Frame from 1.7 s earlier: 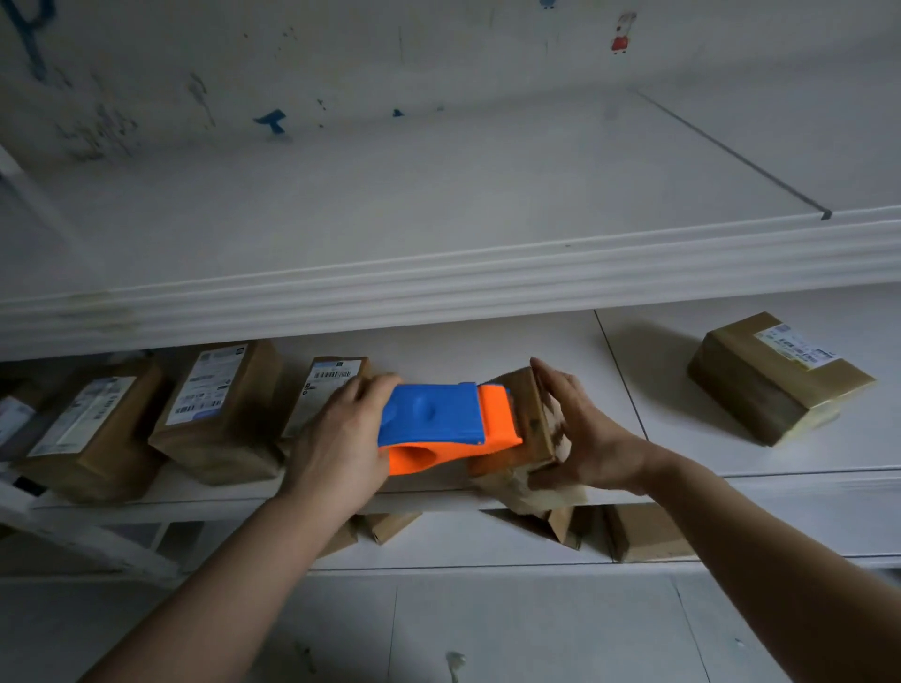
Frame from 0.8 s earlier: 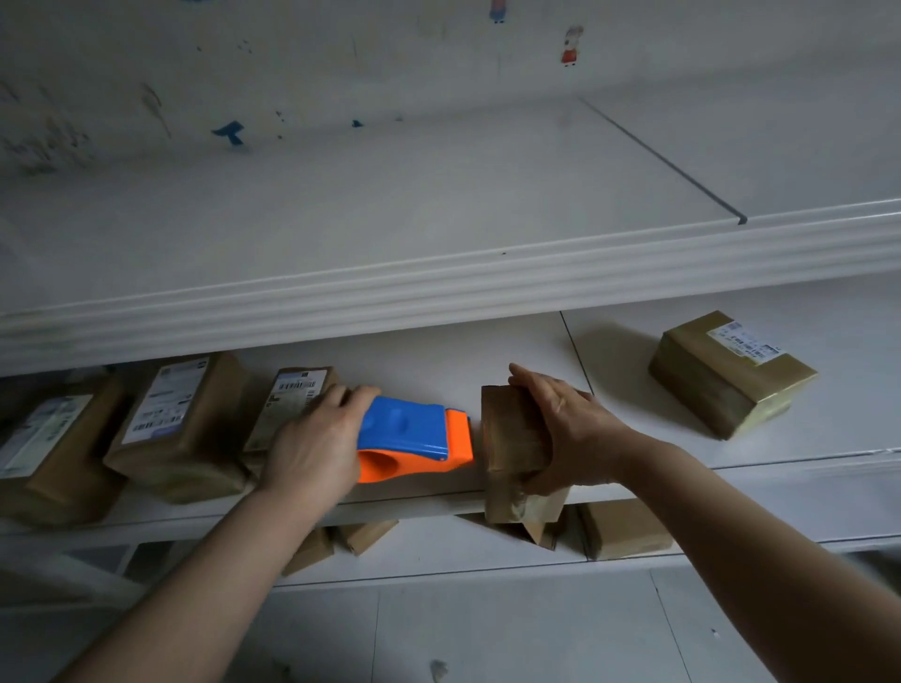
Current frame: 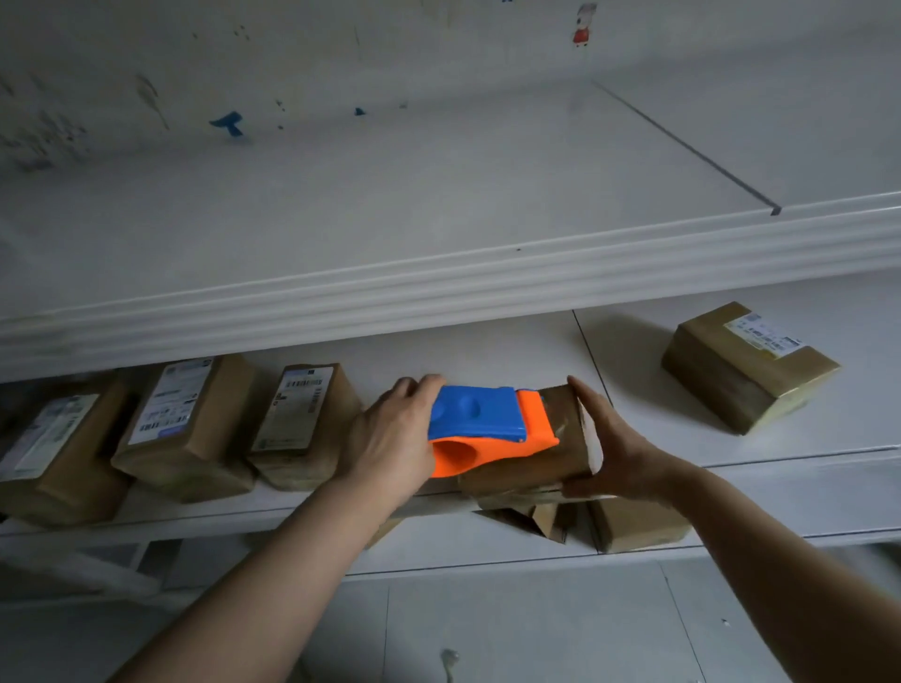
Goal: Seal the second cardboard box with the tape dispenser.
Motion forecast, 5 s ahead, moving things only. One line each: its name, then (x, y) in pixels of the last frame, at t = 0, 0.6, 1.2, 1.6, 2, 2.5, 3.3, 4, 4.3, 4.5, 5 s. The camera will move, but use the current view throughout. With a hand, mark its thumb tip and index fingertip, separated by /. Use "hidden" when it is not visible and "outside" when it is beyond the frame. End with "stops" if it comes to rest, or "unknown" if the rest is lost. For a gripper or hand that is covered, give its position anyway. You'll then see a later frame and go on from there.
blue and orange tape dispenser: (486, 427) (383, 420) (393, 447) (420, 444) (473, 442) (433, 450) (435, 420) stops
small cardboard box with white and yellow label: (528, 451) (533, 455) (527, 459) (577, 463) (573, 465) (577, 465) (559, 444) (560, 444) (552, 419) (549, 437) (545, 419)
left hand: (418, 423)/(444, 368) (317, 413)/(346, 354) (336, 441)/(370, 389) (355, 441)/(411, 385) (446, 397)/(464, 385) (393, 440)/(412, 404) (438, 458)/(449, 406) (524, 431)/(501, 419) (512, 447)/(493, 412) (547, 469)/(497, 435) (505, 460)/(495, 446)
right hand: (564, 497)/(570, 380) (567, 501)/(567, 376) (512, 515)/(510, 374) (525, 506)/(504, 407) (518, 502)/(504, 406) (522, 507)/(505, 408) (511, 481)/(506, 391) (580, 434)/(592, 433) (590, 448)/(604, 398) (556, 469)/(603, 413) (585, 455)/(603, 387)

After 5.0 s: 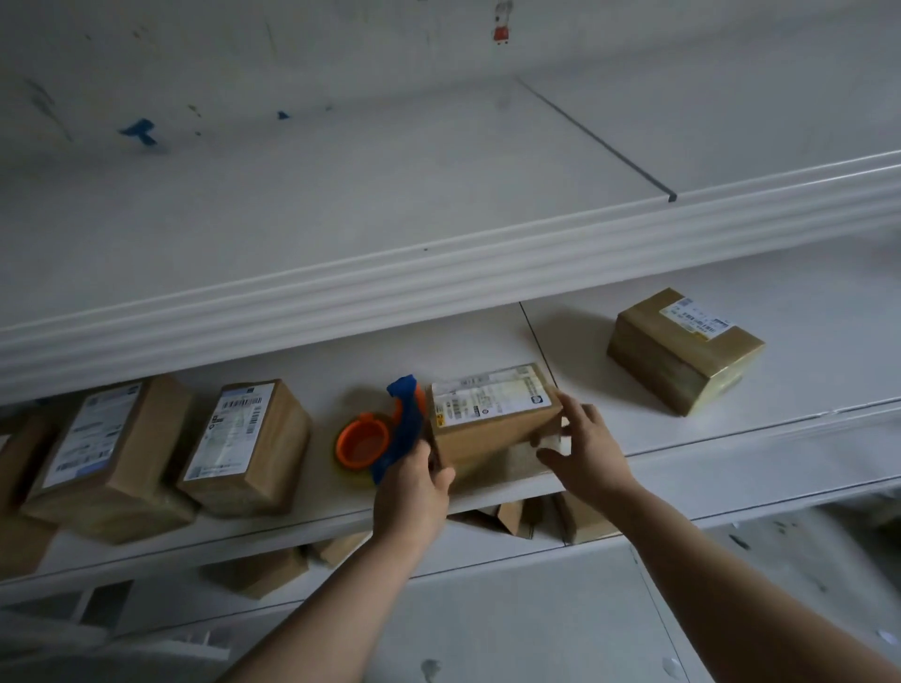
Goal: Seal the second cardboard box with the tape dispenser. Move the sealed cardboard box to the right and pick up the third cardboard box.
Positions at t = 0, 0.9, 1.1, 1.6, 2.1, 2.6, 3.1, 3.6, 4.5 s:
blue and orange tape dispenser: (381, 432) (381, 432) (379, 433) (372, 427) (373, 427) (426, 393) (431, 400) stops
small cardboard box with white and yellow label: (494, 420) (510, 392) (555, 369) (590, 370) stops
small cardboard box with barcode label and a hole: (245, 446) (245, 446) (245, 446) (245, 446) (242, 442) (288, 446) (316, 454) (299, 450) (309, 475)
left hand: (455, 465)/(444, 452) (457, 444)/(451, 407) (452, 433)/(447, 403) (402, 446)/(398, 416) (236, 458)/(219, 420) (280, 482)/(256, 427) (248, 500)/(260, 411) (269, 508)/(260, 464) (224, 466)/(233, 457)
right hand: (533, 453)/(548, 383) (501, 426)/(481, 387) (550, 392)/(525, 362) (465, 418)/(441, 389) (350, 491)/(324, 466) (385, 446)/(373, 397) (365, 461)/(361, 434) (297, 436)/(309, 417) (291, 464)/(339, 447)

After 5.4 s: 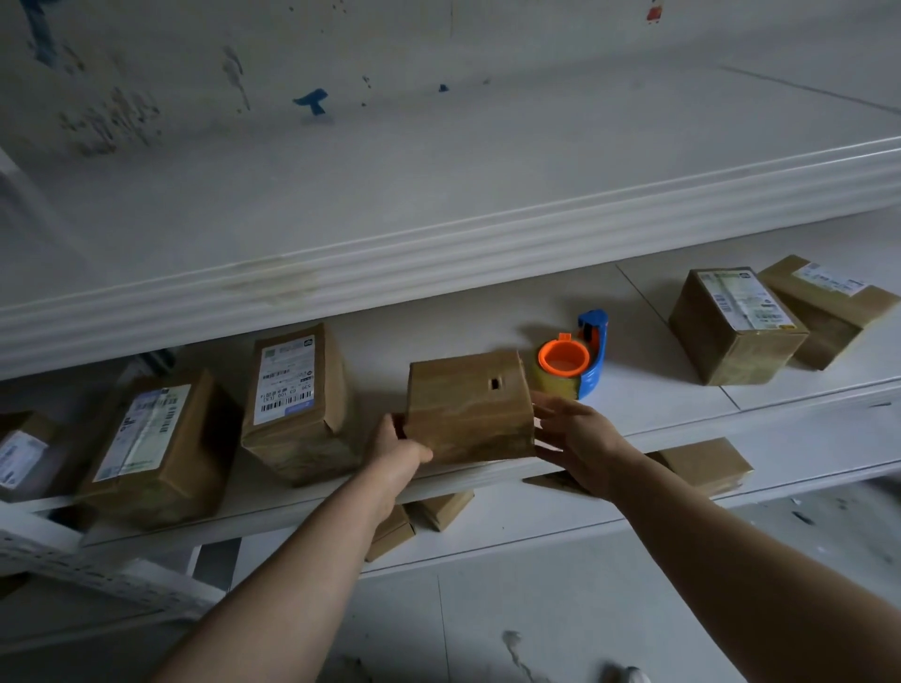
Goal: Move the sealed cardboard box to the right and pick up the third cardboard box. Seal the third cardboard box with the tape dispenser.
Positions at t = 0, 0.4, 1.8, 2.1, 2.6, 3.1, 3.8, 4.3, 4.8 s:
blue and orange tape dispenser: (573, 358) (573, 358) (573, 358) (573, 358) (578, 348) (592, 357) (440, 445) (457, 423) (480, 413)
small cardboard box with barcode label and a hole: (470, 408) (480, 426) (476, 416) (493, 411) (478, 408) (478, 408) (477, 404) (503, 418) (530, 412)
left hand: (431, 452)/(418, 423) (440, 426)/(420, 412) (443, 415)/(420, 418) (503, 369)/(485, 348) (609, 371)/(584, 349) (573, 351)/(579, 328) (398, 439)/(420, 409) (417, 418)/(438, 390) (441, 406)/(463, 381)
right hand: (542, 419)/(518, 400) (540, 414)/(526, 417) (531, 409)/(524, 392) (589, 393)/(577, 372) (693, 376)/(676, 358) (652, 369)/(634, 364) (539, 409)/(516, 379) (543, 417)/(527, 381) (590, 403)/(564, 363)

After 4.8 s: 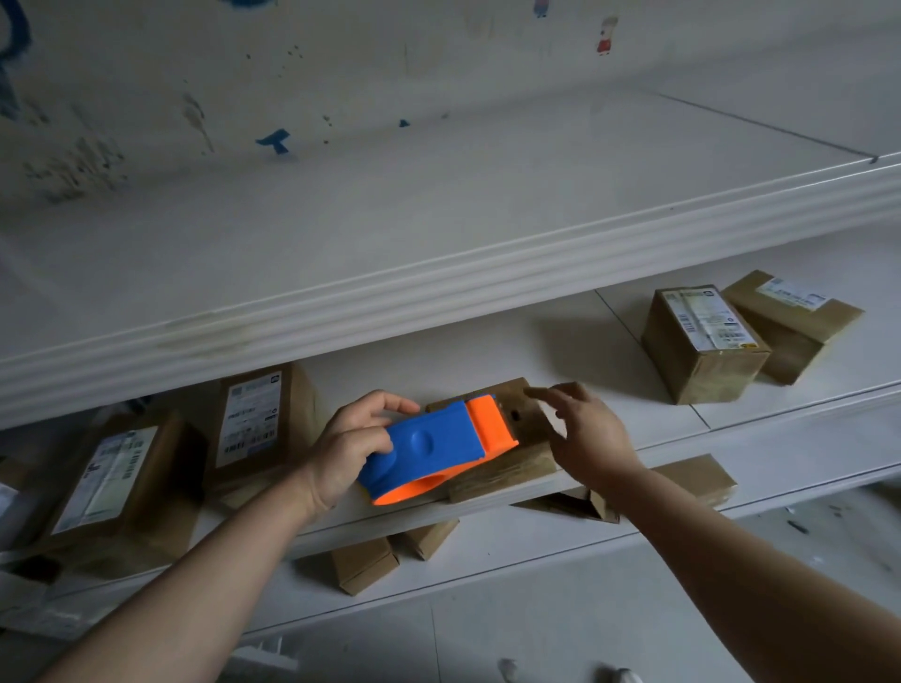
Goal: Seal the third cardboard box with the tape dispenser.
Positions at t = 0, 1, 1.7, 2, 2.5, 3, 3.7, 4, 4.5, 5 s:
blue and orange tape dispenser: (436, 449) (433, 473) (403, 431) (406, 428) (410, 430) (412, 430) (409, 433) (441, 434) (462, 432) (396, 453)
small cardboard box with barcode label and a hole: (496, 441) (496, 435) (496, 435) (496, 435) (496, 435) (496, 435) (490, 439) (517, 441) (539, 439) (537, 436)
left hand: (391, 447)/(417, 418) (396, 503)/(439, 426) (356, 453)/(408, 385) (362, 450)/(409, 385) (366, 446)/(416, 387) (371, 444)/(415, 387) (366, 456)/(408, 394) (406, 459)/(438, 396) (424, 459)/(456, 393) (348, 473)/(401, 406)
right hand: (553, 430)/(526, 390) (570, 418)/(567, 430) (568, 387)/(566, 399) (568, 386)/(565, 398) (561, 401)/(559, 413) (541, 414)/(560, 414) (493, 477)/(466, 371) (519, 475)/(493, 379) (549, 465)/(508, 380) (552, 465)/(510, 379)

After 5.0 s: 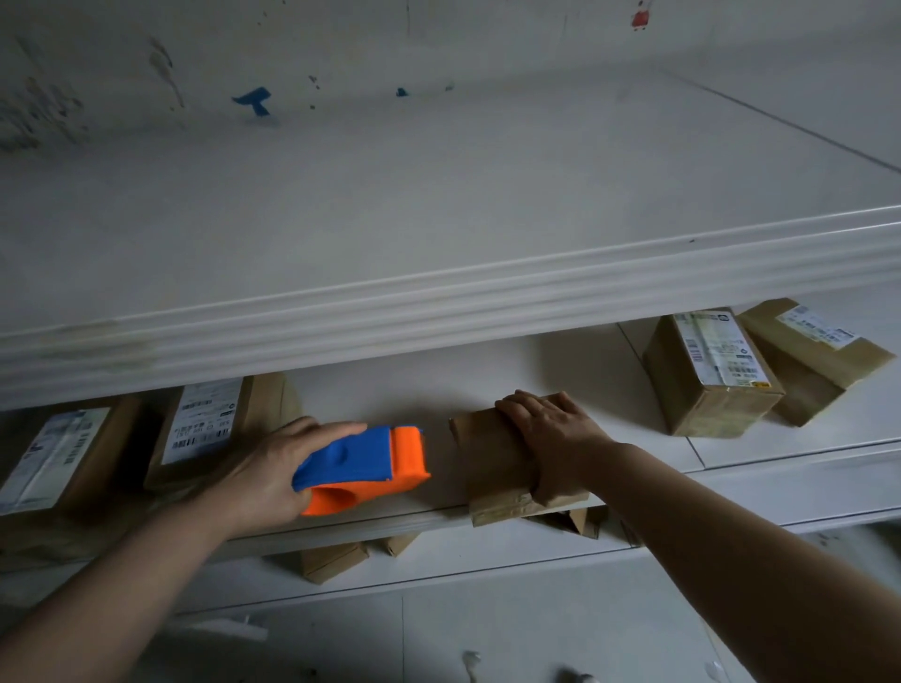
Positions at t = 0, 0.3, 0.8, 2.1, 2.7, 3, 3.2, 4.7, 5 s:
blue and orange tape dispenser: (360, 466) (371, 472) (405, 474) (381, 449) (411, 457) (424, 433) (495, 431) (395, 462) (399, 466)
small cardboard box with barcode label and a hole: (518, 459) (516, 458) (528, 457) (521, 456) (520, 462) (482, 450) (512, 464) (512, 461) (531, 457)
left hand: (307, 483)/(369, 418) (318, 491)/(379, 431) (353, 478)/(410, 420) (320, 470)/(388, 397) (356, 468)/(416, 399) (367, 466)/(415, 381) (448, 452)/(490, 372) (334, 468)/(371, 391) (340, 473)/(375, 399)
right hand: (531, 493)/(496, 393) (532, 495)/(496, 393) (495, 523)/(460, 413) (525, 487)/(510, 361) (507, 501)/(471, 387) (512, 483)/(494, 347) (544, 503)/(546, 381) (516, 531)/(507, 395) (494, 552)/(468, 425)

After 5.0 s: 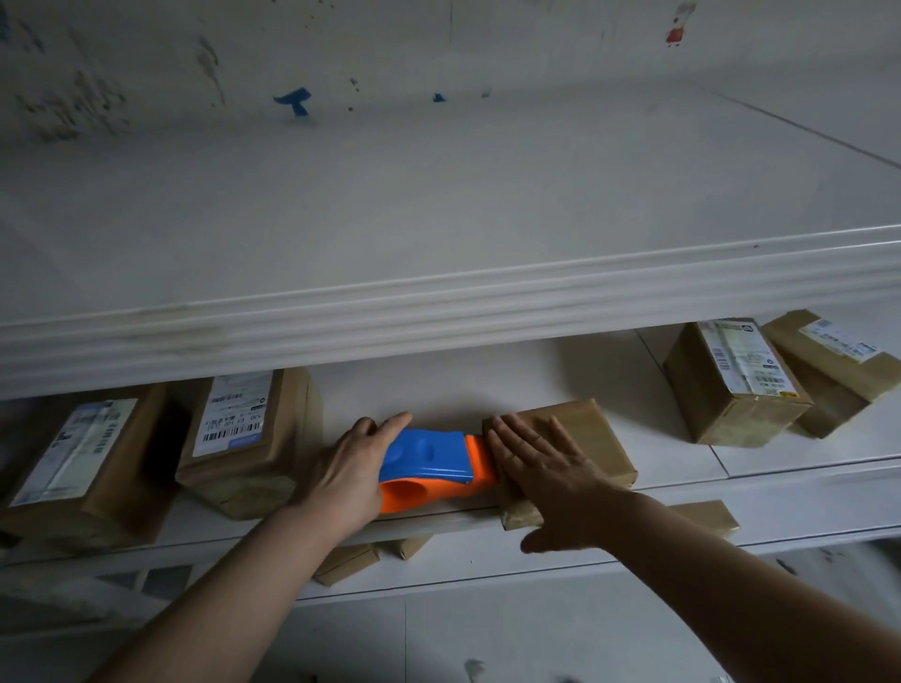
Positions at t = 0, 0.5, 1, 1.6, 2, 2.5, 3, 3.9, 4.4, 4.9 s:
blue and orange tape dispenser: (429, 466) (431, 434) (499, 434) (435, 448) (436, 448) (506, 430) (535, 428) (420, 444) (422, 447) (425, 440)
small cardboard box with barcode label and a hole: (560, 460) (527, 446) (570, 473) (562, 463) (560, 460) (542, 458) (548, 472) (533, 460) (547, 457) (510, 449)
left hand: (370, 472)/(406, 398) (371, 467)/(404, 381) (423, 448)/(464, 356) (372, 459)/(401, 387) (373, 462)/(402, 395) (441, 444)/(463, 366) (470, 433)/(497, 361) (357, 440)/(381, 379) (359, 447)/(378, 388) (361, 460)/(379, 396)
right hand: (523, 554)/(497, 426) (534, 493)/(536, 353) (567, 508)/(565, 366) (556, 515)/(551, 371) (514, 527)/(502, 398) (578, 500)/(583, 385) (565, 503)/(575, 379) (557, 500)/(549, 388) (539, 550)/(496, 429) (514, 497)/(509, 368)

